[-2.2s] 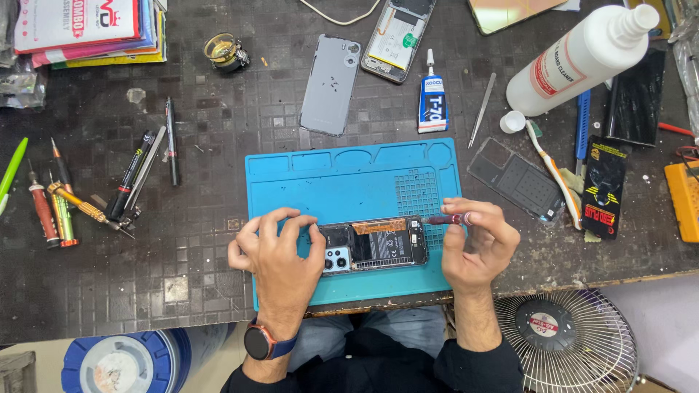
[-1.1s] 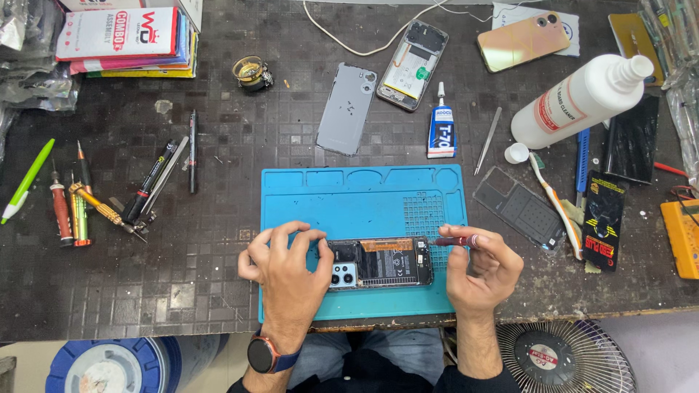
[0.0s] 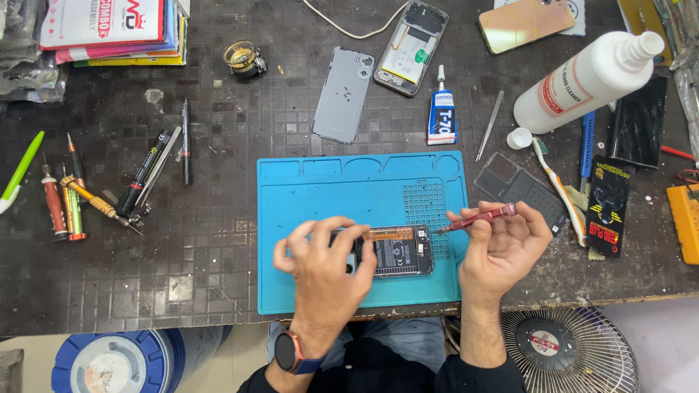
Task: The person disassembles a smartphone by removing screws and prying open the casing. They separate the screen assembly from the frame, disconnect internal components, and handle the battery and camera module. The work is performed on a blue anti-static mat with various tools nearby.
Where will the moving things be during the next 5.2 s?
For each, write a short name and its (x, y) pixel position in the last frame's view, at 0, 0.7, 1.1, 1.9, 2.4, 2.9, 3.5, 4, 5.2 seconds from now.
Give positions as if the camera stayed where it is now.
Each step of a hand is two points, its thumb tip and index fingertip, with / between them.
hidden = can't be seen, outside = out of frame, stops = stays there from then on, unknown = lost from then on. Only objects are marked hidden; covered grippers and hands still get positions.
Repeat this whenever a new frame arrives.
pink precision screwdriver: (477, 218) (485, 224) (500, 223) (470, 217) (470, 219) (458, 227) (453, 231) (478, 225) (438, 240)
left hand: (368, 246)/(363, 234) (430, 248)/(428, 242) (389, 241)/(381, 246) (272, 226)/(254, 222) (278, 229)/(257, 223) (282, 230)/(264, 223) (285, 230)/(267, 223) (308, 235)/(287, 230) (293, 225)/(300, 235)
right hand: (480, 217)/(517, 204) (494, 219)/(530, 205) (505, 219)/(545, 213) (472, 215)/(506, 206) (470, 216)/(503, 208) (454, 229)/(486, 222) (443, 234)/(478, 227) (476, 227)/(516, 220) (445, 243)/(480, 223)

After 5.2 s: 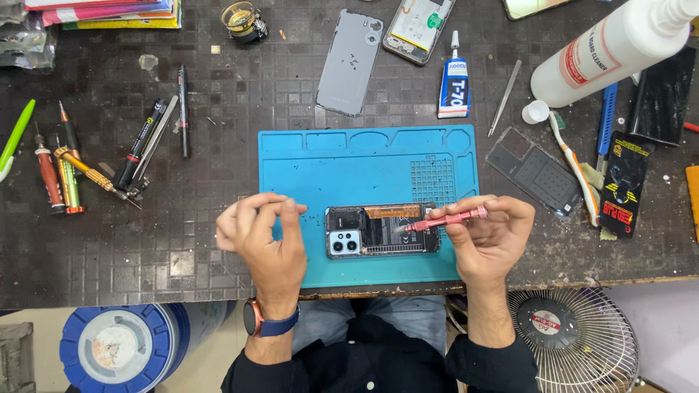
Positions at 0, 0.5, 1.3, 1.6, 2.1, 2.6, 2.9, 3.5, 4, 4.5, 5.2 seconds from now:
pink precision screwdriver: (444, 219) (414, 198) (408, 207) (402, 214) (418, 206) stops
left hand: (296, 202)/(303, 212) (300, 211)/(295, 225) (355, 234)/(343, 209) (356, 229)/(357, 218) (294, 219)/(289, 211) (352, 238)/(323, 213) (353, 238)/(329, 213) (354, 239)/(334, 215) (356, 236)/(345, 221) (355, 233)/(348, 224) (352, 233)/(344, 229)
right hand: (451, 222)/(489, 202) (423, 203)/(452, 184) (417, 207)/(449, 191) (411, 214)/(443, 197) (426, 207)/(458, 191) (427, 206)/(460, 191) (426, 209)/(460, 193) (426, 210)/(460, 195) (426, 208)/(460, 192) stops

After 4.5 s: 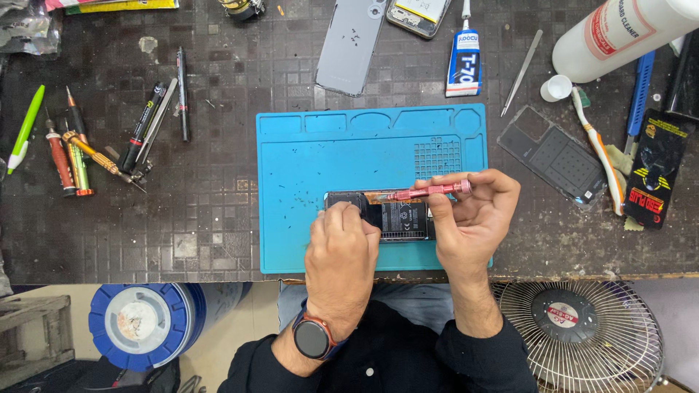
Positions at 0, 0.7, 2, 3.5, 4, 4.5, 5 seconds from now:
pink precision screwdriver: (426, 191) (426, 191) (485, 193) hidden hidden hidden (476, 156)
camera lens cover: hidden (341, 220) (305, 224) (294, 174) stops
left hand: (360, 219)/(353, 210) (356, 219)/(349, 215) (301, 204)/(302, 197) (322, 204)/(309, 190) (321, 210)/(311, 201) (330, 226)/(319, 218) (332, 230)/(316, 220)
right hand: (434, 192)/(470, 176) (434, 189)/(472, 173) (518, 176)/(525, 157) (377, 233)/(372, 227) (377, 227)/(372, 223) (447, 131)/(452, 112) (408, 240)/(410, 176)

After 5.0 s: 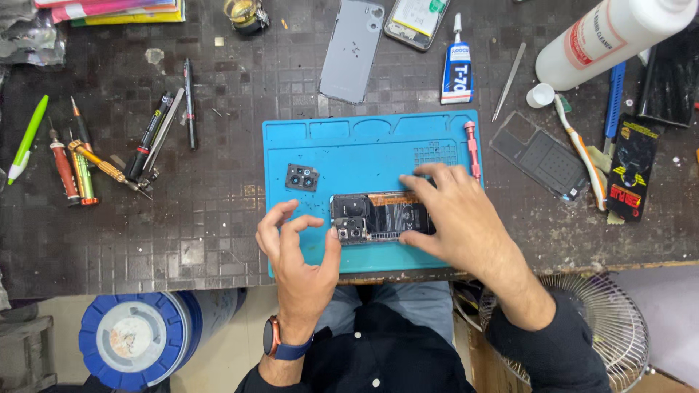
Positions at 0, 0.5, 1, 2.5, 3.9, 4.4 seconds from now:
opened blue smartphone: (387, 217) (390, 226) (392, 233) (350, 219) (338, 222) (338, 223)
blue utility knife: (614, 104) (614, 104) (614, 104) (641, 89) (474, 276) (474, 275)
left hand: (333, 233)/(318, 223) (341, 237)/(310, 216) (368, 247)/(324, 200) (338, 226)/(334, 205) (339, 237)/(323, 219) (341, 237)/(323, 218)
right hand: (406, 240)/(407, 179) (404, 246)/(418, 212) (408, 254)/(413, 234) (637, 124)/(645, 131) (391, 273)/(402, 263) (391, 269)/(403, 260)

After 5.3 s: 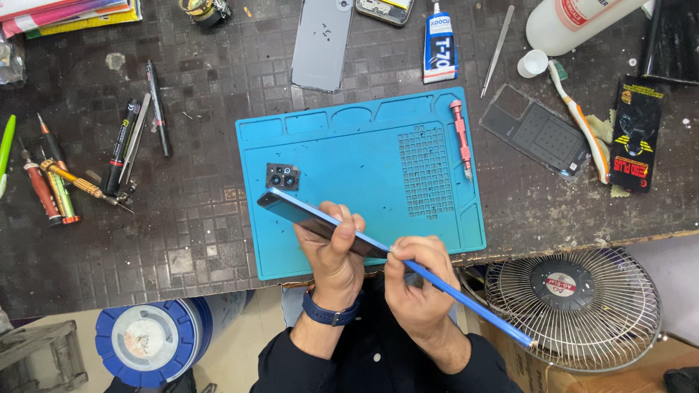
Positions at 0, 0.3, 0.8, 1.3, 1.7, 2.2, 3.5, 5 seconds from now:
opened blue smartphone: (325, 225) (326, 220) (327, 219) (328, 219) (330, 218) (330, 214) (327, 200) (309, 178)
blue utility knife: (463, 298) (472, 285) (479, 269) (463, 308) (474, 300) (433, 315) (567, 143) (567, 143)
left hand: (349, 223)/(318, 205) (354, 217)/(332, 206) (360, 216)/(333, 205) (359, 216)/(330, 205) (362, 217)/(330, 195) (368, 210)/(326, 185) (367, 200)/(331, 177) (349, 176)/(303, 160)
right hand: (389, 250)/(402, 249) (395, 248)/(405, 244) (401, 246)/(407, 239) (396, 249)/(408, 247) (403, 246)/(414, 244) (392, 242)/(407, 248) (390, 237)/(388, 226) (358, 223)/(364, 219)

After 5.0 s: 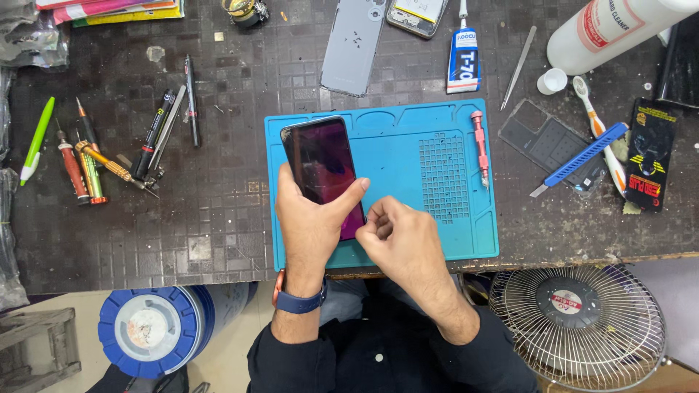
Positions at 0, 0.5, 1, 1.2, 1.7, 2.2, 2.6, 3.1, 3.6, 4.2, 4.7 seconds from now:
opened blue smartphone: (325, 178) (297, 155) (291, 143) (284, 140) (286, 150) (372, 182) (382, 194) (382, 195) (383, 195) (380, 195) (395, 204)
SIM card tray: hidden hidden (326, 193) (331, 185) (324, 180) (318, 174) stops
left hand: (365, 179)/(321, 161) (334, 154)/(287, 140) (324, 145)/(282, 131) (318, 142)/(276, 127) (324, 147)/(288, 129) (372, 166)/(374, 144) (401, 191)/(391, 156) (405, 193)/(394, 157) (408, 197)/(393, 161) (404, 197)/(390, 161) (408, 209)/(404, 165)
right hand: (368, 226)/(375, 223) (339, 196)/(339, 199) (336, 183)/(335, 187) (346, 178)/(346, 183) (330, 174)/(343, 169) (411, 222)/(404, 217) (412, 243)/(412, 236) (412, 248)/(412, 240) (413, 252)/(415, 239) (406, 236)/(410, 229) (418, 199)/(422, 173)

